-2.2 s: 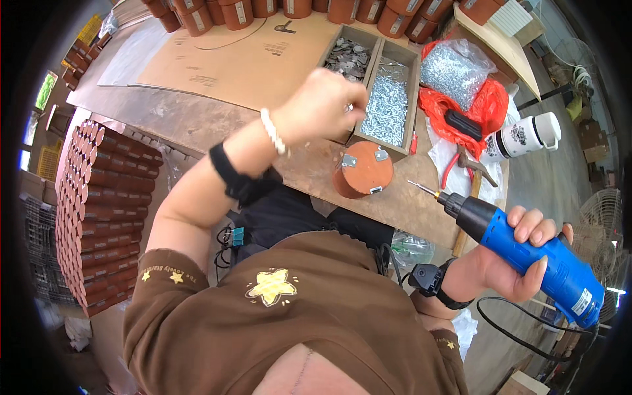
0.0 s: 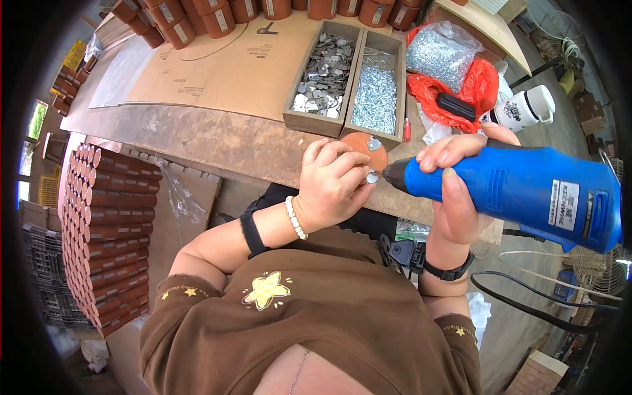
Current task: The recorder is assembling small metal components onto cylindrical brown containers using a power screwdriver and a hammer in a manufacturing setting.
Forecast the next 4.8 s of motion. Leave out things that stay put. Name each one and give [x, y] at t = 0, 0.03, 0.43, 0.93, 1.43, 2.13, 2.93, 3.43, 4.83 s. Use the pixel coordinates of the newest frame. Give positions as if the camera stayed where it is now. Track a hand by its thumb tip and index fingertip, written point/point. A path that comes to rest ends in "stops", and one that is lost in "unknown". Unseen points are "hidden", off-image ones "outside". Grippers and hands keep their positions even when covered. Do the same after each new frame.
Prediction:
blue power screwdriver: [513, 188] [513, 186] [509, 151] [503, 129] [500, 123] [498, 126] [438, 125] [428, 109] [406, 119]
red-handled manual screwdriver: [407, 128] [407, 128] [407, 128] [407, 128] [407, 128] [407, 128] [407, 128] [407, 128] [403, 166]
left hand: [368, 181]/[364, 174] [368, 182]/[364, 174] [367, 184]/[364, 176] [366, 184]/[362, 176] [366, 183]/[362, 178] [364, 183]/[362, 175] [340, 162]/[342, 138] [342, 180]/[344, 146] [372, 185]/[367, 166]
right hand: [447, 175]/[491, 117] [444, 172]/[489, 116] [428, 144]/[467, 100] [418, 135]/[449, 94] [410, 131]/[441, 93] [422, 133]/[448, 87] [427, 123]/[438, 119] [410, 144]/[417, 120] [470, 151]/[443, 159]

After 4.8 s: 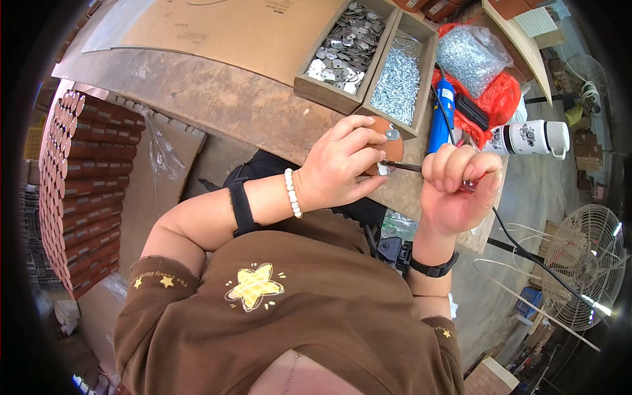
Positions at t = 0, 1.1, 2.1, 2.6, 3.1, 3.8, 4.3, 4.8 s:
brown cylindrical container: [380, 144] [381, 145] [382, 146] [380, 144] [373, 151] [373, 157] [372, 145] [374, 145]
red-handled manual screwdriver: [434, 174] [436, 163] [431, 162] [434, 159] [434, 152] [454, 192] [439, 188] [432, 176]
small metal plate: [383, 169] [382, 172] [382, 173] [381, 172] [383, 170] [363, 170] [372, 165] [372, 165]
left hand: [378, 175]/[379, 155] [376, 176]/[380, 157] [378, 174]/[375, 158] [376, 180]/[377, 153] [356, 177]/[389, 137] [356, 185]/[379, 144] [368, 176]/[380, 136] [369, 182]/[374, 151]
right hand: [501, 175]/[471, 174] [456, 165]/[452, 168] [463, 156]/[465, 136] [457, 167]/[453, 157] [490, 137]/[493, 118] [505, 190]/[517, 173] [487, 185]/[497, 170] [476, 166]/[483, 155]

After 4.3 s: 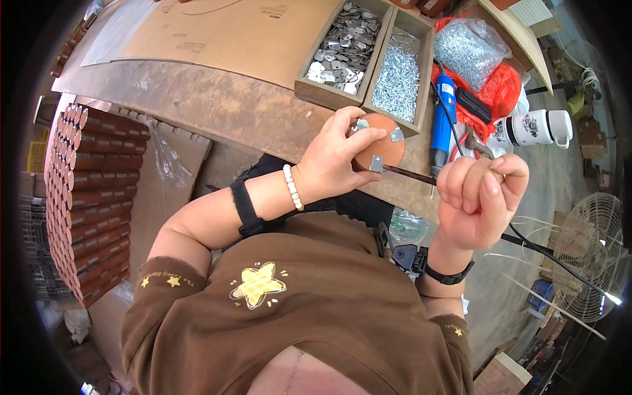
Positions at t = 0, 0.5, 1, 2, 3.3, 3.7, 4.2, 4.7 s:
red-handled manual screwdriver: [442, 184] [435, 172] [431, 166] [425, 159] [423, 177] [438, 151] [424, 163] [421, 157]
left hand: [373, 175]/[383, 135] [374, 181]/[378, 150] [374, 177]/[375, 155] [372, 177]/[373, 153] [373, 174]/[372, 154] [372, 175]/[370, 152] [374, 175]/[370, 154] [374, 179]/[371, 157]
right hand: [490, 178]/[499, 163] [478, 160]/[485, 148] [457, 154]/[465, 137] [455, 152]/[454, 165] [445, 196]/[456, 171] [489, 135]/[449, 135] [456, 136]/[444, 148] [455, 145]/[458, 159]

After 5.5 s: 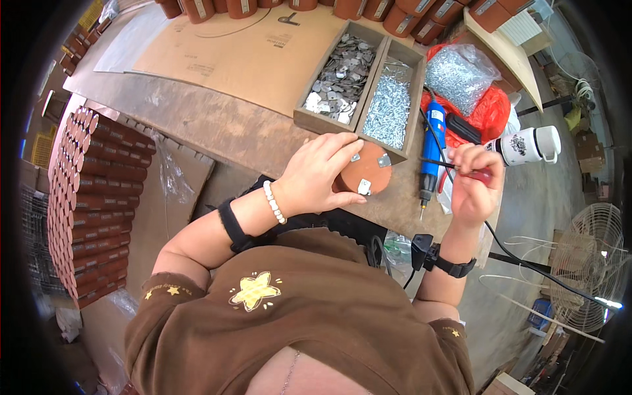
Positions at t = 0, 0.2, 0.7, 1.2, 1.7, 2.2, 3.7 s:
brown cylindrical container: [363, 170] [362, 171] [365, 169] [365, 170] [363, 170] [360, 127] hidden
red-handled manual screwdriver: [464, 171] [448, 163] hidden hidden hidden hidden hidden
small metal plate: [364, 187] [363, 188] [364, 186] [363, 186] [364, 185] [374, 147] hidden
left hand: [358, 199]/[360, 144] [355, 200]/[354, 148] [352, 201]/[363, 148] [360, 196]/[353, 132] [356, 197]/[352, 135] [338, 162]/[337, 104] unknown
right hand: [464, 179]/[476, 168] [432, 159]/[441, 157] [408, 164]/[408, 154] [374, 202]/[377, 145] [357, 194]/[376, 142] [361, 159]/[402, 93] [436, 175]/[449, 155]

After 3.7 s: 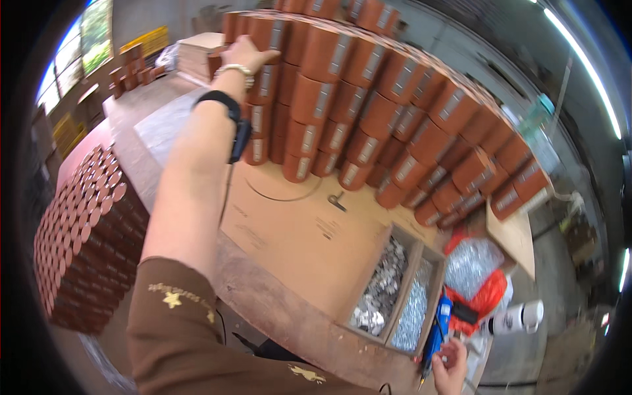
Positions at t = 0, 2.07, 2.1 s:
left hand: [277, 55]/[243, 40] [212, 329]/[193, 308] [197, 335]/[179, 316]
right hand: [435, 357]/[448, 341] [303, 329]/[296, 322] [294, 328]/[287, 322]

